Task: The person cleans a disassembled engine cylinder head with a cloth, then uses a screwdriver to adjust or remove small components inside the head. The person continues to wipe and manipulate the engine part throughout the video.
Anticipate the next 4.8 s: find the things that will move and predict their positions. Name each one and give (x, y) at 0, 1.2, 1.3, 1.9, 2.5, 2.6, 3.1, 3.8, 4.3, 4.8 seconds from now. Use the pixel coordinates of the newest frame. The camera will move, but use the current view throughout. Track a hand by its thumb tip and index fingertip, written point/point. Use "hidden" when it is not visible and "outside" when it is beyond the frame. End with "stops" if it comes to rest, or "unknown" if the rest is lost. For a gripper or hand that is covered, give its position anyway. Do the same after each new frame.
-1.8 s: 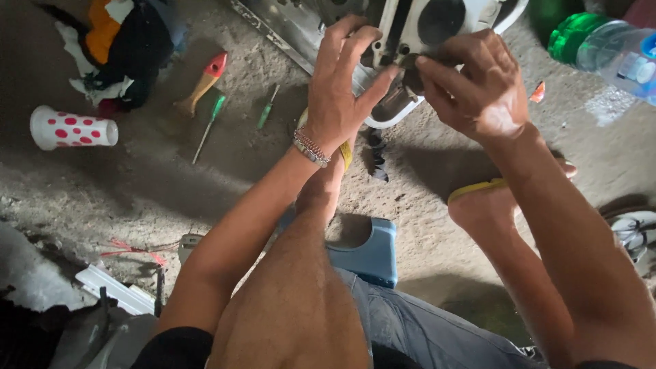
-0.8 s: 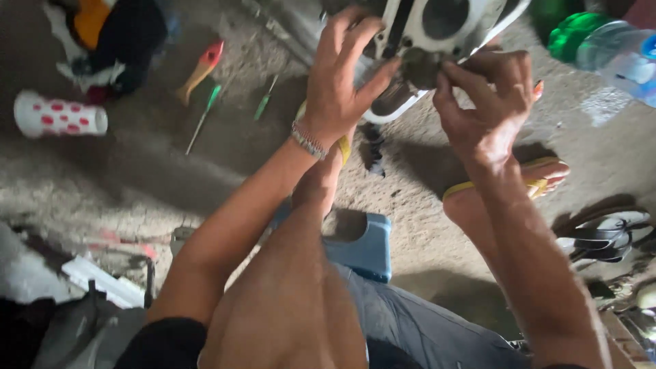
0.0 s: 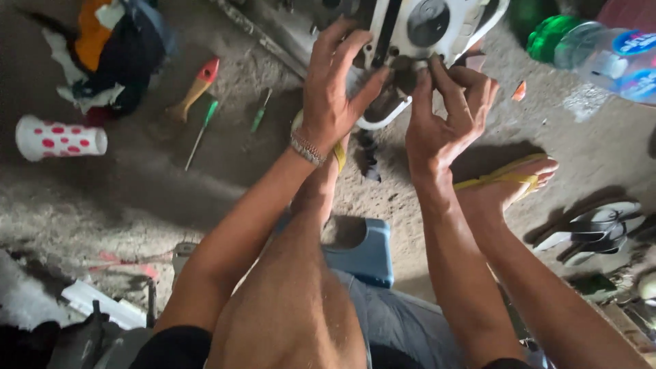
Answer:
rusty scraper knife: (451, 64) (406, 61) (453, 67) (455, 70) (453, 73) (453, 71) (451, 70) (452, 68) (455, 71) (463, 86)
right hand: (430, 68)/(434, 58) (416, 62)/(417, 58) (398, 64)/(402, 60) (408, 64)/(408, 55) (400, 67)/(401, 61) (398, 68)/(400, 62) (401, 65)/(400, 56) (406, 65)/(405, 58) (401, 62)/(403, 53) (423, 108)/(418, 101)

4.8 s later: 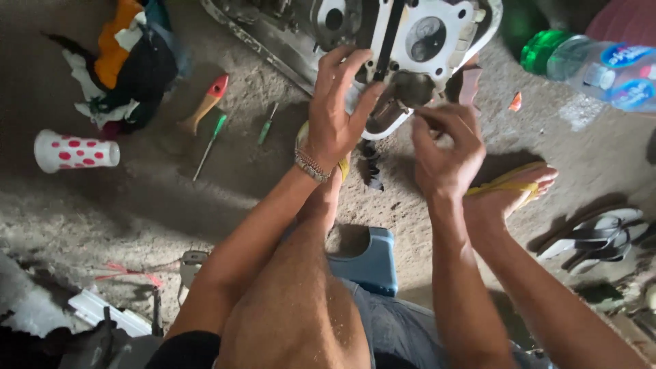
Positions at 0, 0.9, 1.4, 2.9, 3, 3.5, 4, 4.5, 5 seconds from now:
metal engine cylinder head: (417, 46) (425, 49) (419, 65) (404, 69) (405, 69) (411, 71) (414, 67) (417, 51) (416, 53)
rusty scraper knife: (459, 97) (479, 94) (471, 100) (447, 100) (447, 100) (436, 129) (420, 120) (449, 113) (421, 119)
left hand: (378, 85)/(370, 55) (424, 126)/(431, 75) (408, 110)/(405, 74) (389, 113)/(379, 77) (391, 110)/(380, 77) (408, 103)/(388, 73) (389, 77)/(383, 74) (403, 97)/(394, 90) (402, 94)/(394, 87)
right hand: (422, 118)/(417, 112) (463, 121)/(493, 88) (468, 112)/(467, 102) (450, 114)/(454, 87) (448, 115)/(451, 87) (452, 110)/(445, 117) (445, 101)/(451, 82) (469, 92)/(477, 73) (439, 90)/(449, 77)

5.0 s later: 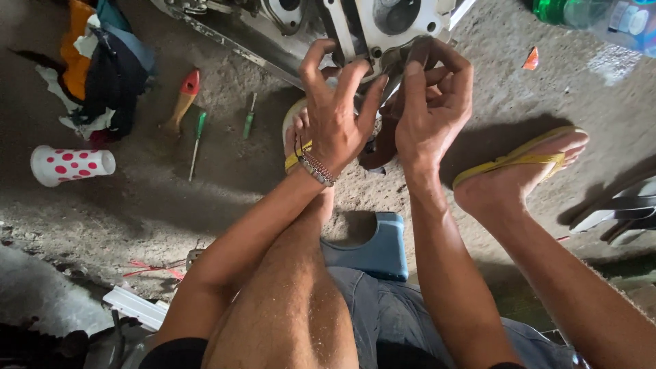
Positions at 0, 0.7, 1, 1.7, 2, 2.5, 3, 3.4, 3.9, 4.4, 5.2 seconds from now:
metal engine cylinder head: (390, 24) (389, 26) (390, 27) (390, 27) (390, 28) (389, 30) (388, 29) (385, 31) (387, 35) (386, 41) (387, 45)
rusty scraper knife: (400, 103) (402, 102) (407, 100) (407, 101) (408, 100) (408, 103) (406, 103) (432, 89) (463, 67) (535, 77) (463, 64)
left hand: (379, 74)/(368, 68) (380, 75)/(368, 70) (381, 76)/(370, 71) (381, 77)/(370, 70) (382, 76)/(370, 69) (396, 80)/(370, 70) (401, 89)/(367, 69) (399, 87)/(368, 70) (395, 84)/(370, 67) (396, 84)/(372, 68) (396, 79)/(375, 68)
right hand: (417, 67)/(429, 49) (420, 61)/(433, 46) (426, 57)/(439, 45) (419, 64)/(433, 50) (422, 61)/(436, 47) (419, 62)/(433, 48) (417, 59)/(432, 46) (433, 56)/(442, 34) (439, 43)/(440, 18) (435, 39)/(436, 36) (432, 42)/(437, 29)

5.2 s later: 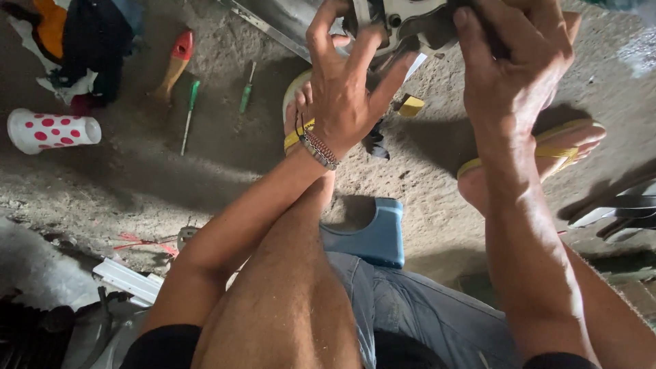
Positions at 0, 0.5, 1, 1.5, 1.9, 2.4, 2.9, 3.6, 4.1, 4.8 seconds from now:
metal engine cylinder head: (406, 12) (403, 12) (408, 9) (401, 12) (399, 15) outside outside stops
rusty scraper knife: (492, 39) (492, 29) (482, 45) (405, 103) (414, 104) (412, 102) (461, 108) (448, 103) stops
yellow sandpaper piece: (411, 106) (411, 106) (411, 106) (411, 106) (411, 106) (411, 106) (411, 106) (394, 119) (368, 121) outside
left hand: (412, 54)/(389, 39) (410, 55)/(387, 40) (393, 57)/(381, 40) (393, 45)/outside (391, 48)/outside (373, 48)/outside (307, 86)/(300, 46) (368, 123)/(356, 93) (375, 137)/(365, 109) (333, 79)/(334, 58)
right hand: (458, 12)/outside outside/(461, 8) (454, 31)/(482, 16) (419, 38)/(439, 16) (422, 38)/(435, 15) (420, 49)/(430, 20) (479, 82)/(480, 58) (398, 122)/(406, 115) (360, 125)/(375, 111) outside

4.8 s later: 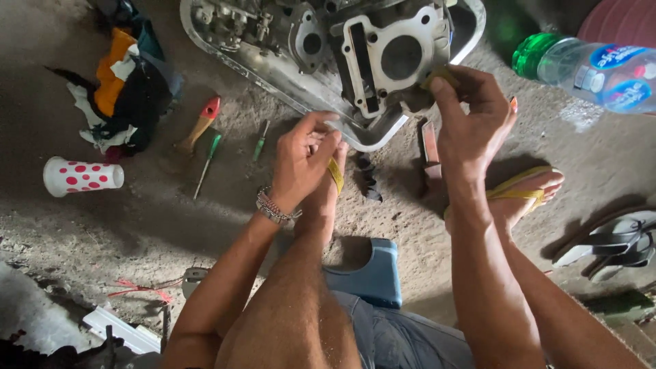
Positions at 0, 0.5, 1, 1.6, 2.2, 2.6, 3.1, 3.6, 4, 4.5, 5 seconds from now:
metal engine cylinder head: (395, 62) (395, 62) (395, 62) (395, 62) (395, 62) (395, 62) (395, 62) (401, 63) (402, 61) (415, 78) (415, 78)
yellow sandpaper piece: (441, 78) (437, 26) (502, 30) (491, 169) stops
plastic bottle with green liquid: (589, 70) (589, 70) (589, 70) (605, 110) (419, 221) (424, 221) (495, 175) (550, 148) (546, 140) (566, 74) (556, 72)
left hand: (338, 135)/(339, 120) (338, 138)/(342, 123) (332, 133)/(338, 120) (372, 159)/(380, 146) (386, 145)/(394, 153) (381, 134)/(385, 126) (401, 118)/(410, 74) (382, 153)/(411, 94) (398, 151)/(432, 82) (309, 128)/(309, 102) (425, 95)/(328, 44)
right hand: (433, 81)/(447, 69) (417, 29)/(458, 0) (478, 24)/outside (550, 101)/(622, 108) (390, 220)/(411, 205) (396, 208)/(403, 202) (458, 180)/(491, 166) (518, 140)/(537, 158) (512, 134)/(532, 159) (537, 69)/(624, 67) (517, 74)/(563, 77)

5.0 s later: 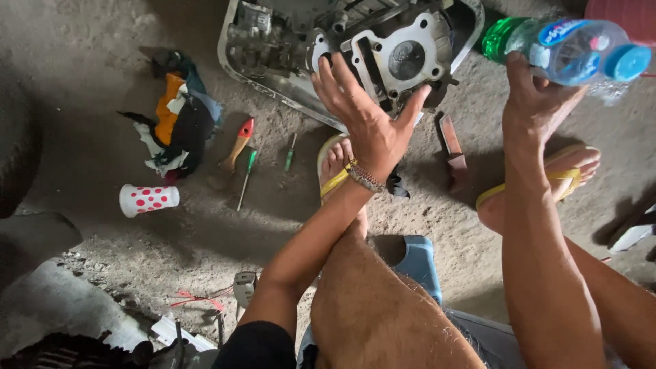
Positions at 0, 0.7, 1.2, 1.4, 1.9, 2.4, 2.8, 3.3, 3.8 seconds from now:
yellow sandpaper piece: (516, 154) (516, 154) (522, 155) (489, 151) (399, 165) (440, 142) (440, 97) (438, 92) (443, 91)
plastic bottle with green liquid: (562, 50) (562, 64) (562, 64) (562, 64) hidden hidden hidden hidden hidden
left hand: (426, 89)/(336, 58) (381, 123)/(380, 112) (378, 141)/(369, 148) (399, 158)/(392, 150) (402, 159)/(390, 136) (388, 143)/(385, 129) (397, 156)/(400, 144) (391, 154)/(394, 143) (389, 153)/(391, 142)
right hand: (518, 58)/(563, 53) (558, 162)/(563, 148) (516, 155)/(534, 142) (495, 140)/(502, 139) (396, 182)/(405, 154) (439, 133)/(439, 126) (431, 91)/(439, 89) (434, 89)/(437, 86) (437, 93)/(458, 68)

